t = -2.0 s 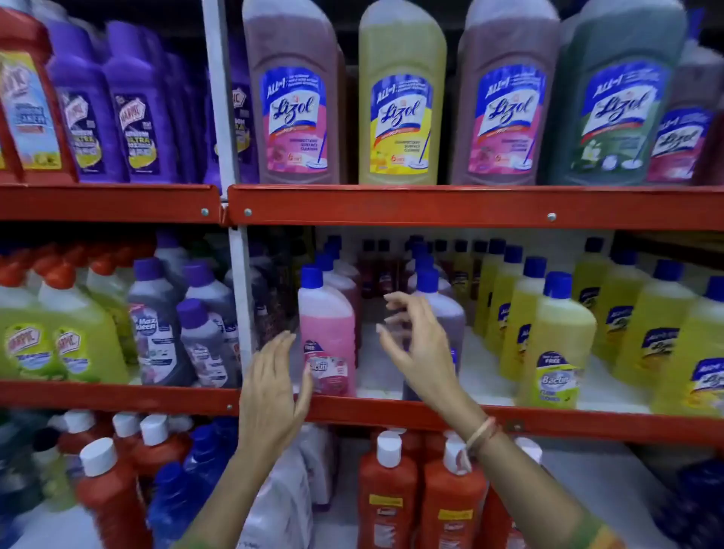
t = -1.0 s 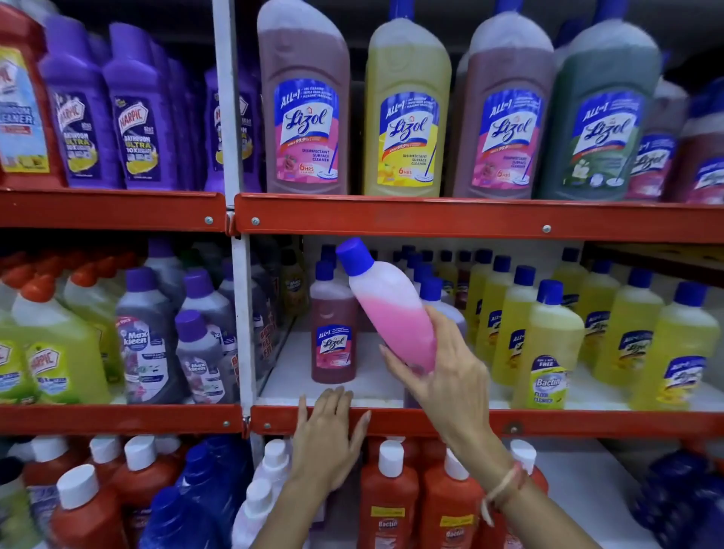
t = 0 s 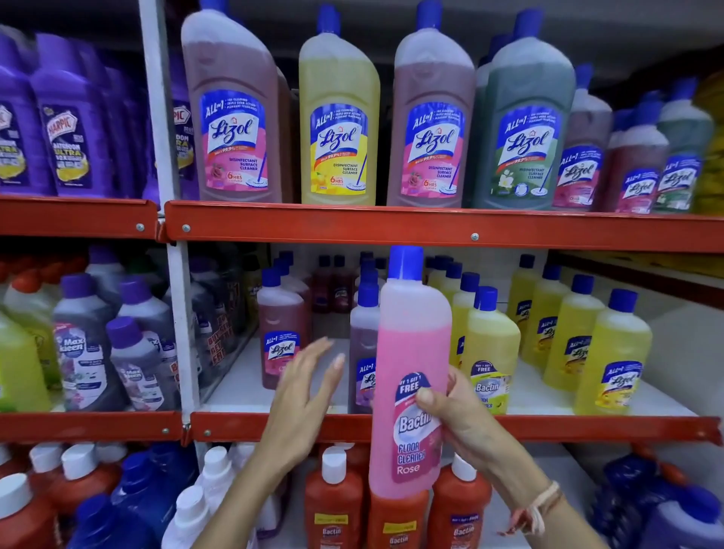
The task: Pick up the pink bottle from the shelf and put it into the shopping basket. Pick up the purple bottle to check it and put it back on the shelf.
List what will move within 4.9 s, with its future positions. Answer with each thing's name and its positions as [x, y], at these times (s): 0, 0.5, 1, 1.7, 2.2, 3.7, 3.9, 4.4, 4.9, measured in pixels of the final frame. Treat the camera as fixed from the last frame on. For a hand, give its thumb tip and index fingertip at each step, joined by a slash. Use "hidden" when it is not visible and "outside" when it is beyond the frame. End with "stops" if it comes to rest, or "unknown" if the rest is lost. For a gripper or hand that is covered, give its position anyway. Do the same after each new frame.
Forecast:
pink Bactin floor cleaner bottle: [411, 379] [437, 444] outside outside outside hidden hidden hidden hidden
purple Lizol bottle: [363, 351] [363, 351] [363, 351] [363, 351] [363, 351] [393, 335] [389, 321] [406, 343] [400, 333]
left hand: [343, 360]/[339, 339] [443, 437]/[431, 391] outside outside outside [343, 444]/[323, 402] [345, 447]/[324, 403] [344, 453]/[318, 410] [344, 451]/[325, 406]
right hand: [417, 410]/[389, 374] [425, 485]/[427, 427] outside outside outside [369, 339]/[399, 335] [381, 348]/[415, 327] [415, 362]/[386, 332] [400, 348]/[385, 326]

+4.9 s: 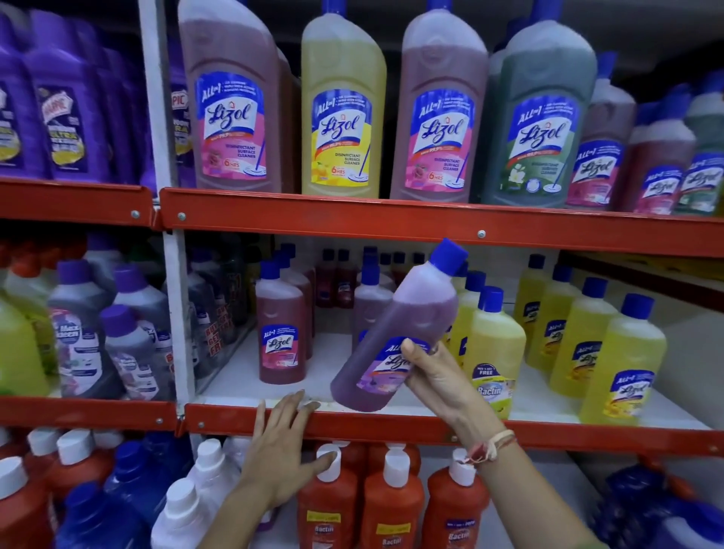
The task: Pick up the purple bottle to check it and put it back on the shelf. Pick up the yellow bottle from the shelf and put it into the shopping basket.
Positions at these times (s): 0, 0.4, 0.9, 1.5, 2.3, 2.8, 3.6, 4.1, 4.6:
purple Lizol bottle: [398, 333] [385, 342] [376, 350] stops
yellow Bactin floor cleaner bottle: [492, 354] [492, 354] [492, 354] [492, 354] [488, 356] [497, 316] [517, 403] [515, 409] [512, 453]
left hand: [337, 450]/[320, 404] [332, 434]/[319, 398] [332, 435]/[319, 396] [343, 430]/[334, 390] [458, 445]/[445, 406] [461, 457]/[439, 408] [450, 464]/[440, 421] [540, 333]/[517, 330] [539, 446]/[518, 400]
right hand: [397, 349]/[383, 325] [375, 358]/[378, 339] [364, 364]/[372, 348] [400, 370]/[408, 345] [474, 378]/[484, 352] [480, 341]/[523, 318] [530, 421]/[473, 381] [498, 432]/[485, 389] [514, 481]/[492, 424]

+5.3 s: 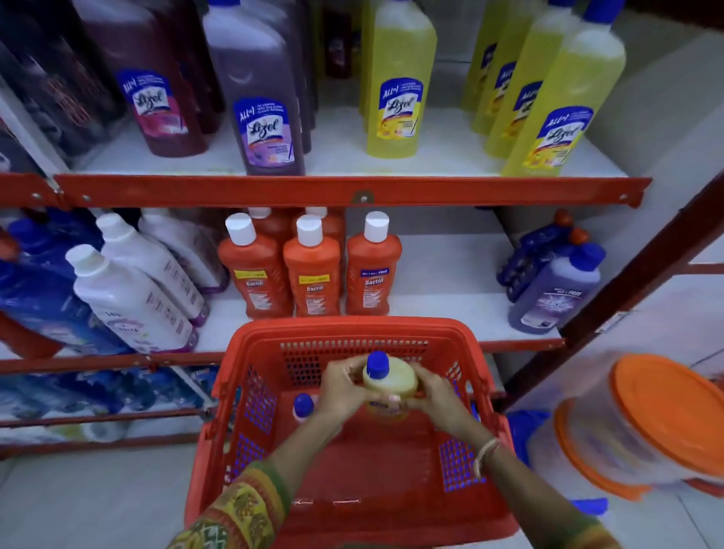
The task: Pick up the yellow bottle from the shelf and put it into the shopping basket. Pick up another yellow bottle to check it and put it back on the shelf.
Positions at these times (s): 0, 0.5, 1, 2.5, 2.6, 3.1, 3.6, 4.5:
yellow Bactin floor cleaner bottle: [389, 385] [384, 424] [383, 438] hidden hidden hidden hidden hidden
yellow Lizol bottle: [569, 93] [569, 93] [569, 93] [569, 93] [569, 93] [557, 100] [570, 50] [600, 39]
left hand: [402, 405]/[387, 365] [388, 452]/[375, 411] [380, 470]/[372, 427] [399, 144]/[400, 141] [394, 152]/[392, 148] [388, 184]/[381, 161] [398, 188]/[383, 162] [403, 192]/[385, 168]
right hand: [391, 408]/[396, 373] [385, 451]/[395, 422] [391, 462]/[394, 430] [550, 120]/[594, 95] [544, 121]/[621, 90] [531, 108]/[568, 80] [529, 66]/[620, 19] [607, 42]/[567, 35]

